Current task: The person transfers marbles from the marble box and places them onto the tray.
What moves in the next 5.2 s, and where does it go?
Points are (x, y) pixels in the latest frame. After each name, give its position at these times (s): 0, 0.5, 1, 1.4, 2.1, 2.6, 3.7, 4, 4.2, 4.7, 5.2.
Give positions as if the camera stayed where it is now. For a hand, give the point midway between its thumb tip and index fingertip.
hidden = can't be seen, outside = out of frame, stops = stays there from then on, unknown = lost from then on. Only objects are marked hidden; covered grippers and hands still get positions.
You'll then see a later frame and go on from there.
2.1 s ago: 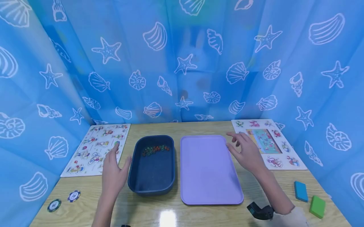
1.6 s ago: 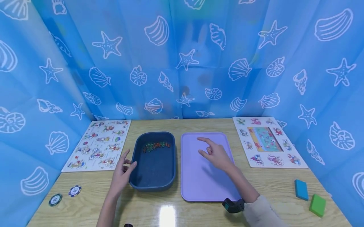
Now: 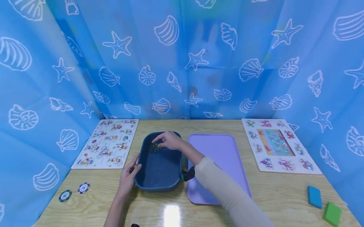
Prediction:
dark glass marble: hidden hidden hidden hidden (149, 145) (183, 131) (207, 146) (209, 148) (210, 149) (217, 155) (217, 155)
right hand: (159, 142) (161, 142) (157, 148) (159, 148) (156, 143) (186, 131) (207, 143) (191, 133) (174, 134) (157, 144) (157, 152)

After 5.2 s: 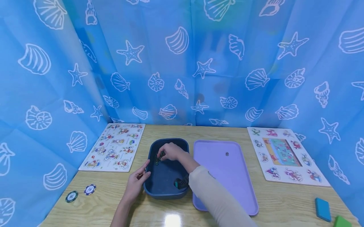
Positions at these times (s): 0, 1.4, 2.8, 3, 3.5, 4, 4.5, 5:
green glass marble: (160, 158) (207, 150) (239, 151) stops
red glass marble: hidden hidden hidden hidden (162, 154) (165, 148) (210, 145) (216, 156)
right hand: (163, 156) (208, 147) (167, 150) (168, 153) (168, 154) (170, 147) (208, 145) (213, 155)

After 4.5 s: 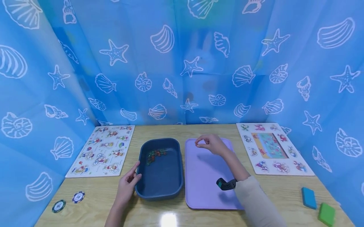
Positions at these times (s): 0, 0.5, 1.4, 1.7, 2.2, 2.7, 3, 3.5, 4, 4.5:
red glass marble: (197, 144) (203, 155) (229, 155) stops
red glass marble: hidden hidden hidden hidden hidden (154, 160) (157, 153) (196, 149) (201, 155) (226, 154)
right hand: (198, 143) (204, 153) (157, 153) (156, 156) (157, 157) (158, 158) (162, 150) (198, 147) (203, 153) (184, 142)

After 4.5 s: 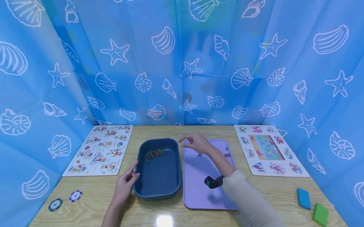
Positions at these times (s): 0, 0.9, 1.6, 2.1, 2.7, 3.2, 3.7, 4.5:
red glass marble: hidden (151, 156) (149, 154) (184, 149) (202, 157) (229, 155) stops
right hand: (183, 142) (155, 155) (153, 152) (185, 148) (203, 154) (186, 143) (159, 148) (160, 153)

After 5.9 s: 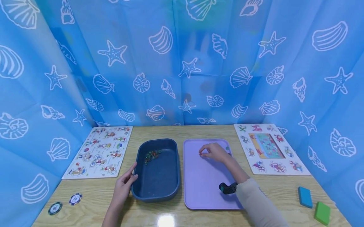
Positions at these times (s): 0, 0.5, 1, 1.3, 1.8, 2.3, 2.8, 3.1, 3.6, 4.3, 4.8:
red glass marble: (201, 154) (223, 154) stops
green glass marble: hidden hidden hidden hidden (142, 164) (143, 161) (174, 150) (195, 156) (199, 158) (209, 159) (209, 159)
right hand: (202, 153) (198, 147) (155, 151) (150, 155) (152, 161) (152, 157) (178, 147) (196, 153) (200, 154) (157, 154) (151, 158)

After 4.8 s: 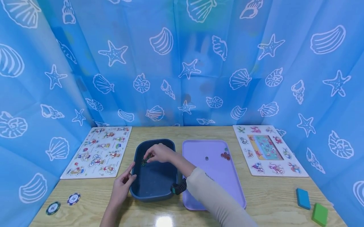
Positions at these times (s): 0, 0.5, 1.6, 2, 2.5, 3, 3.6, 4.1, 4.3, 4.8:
green glass marble: hidden hidden (145, 163) (171, 150) (200, 158) stops
right hand: (150, 158) (146, 158) (150, 160) (174, 148) (201, 155) (200, 153) (159, 152) (150, 162) (151, 164) (155, 157)

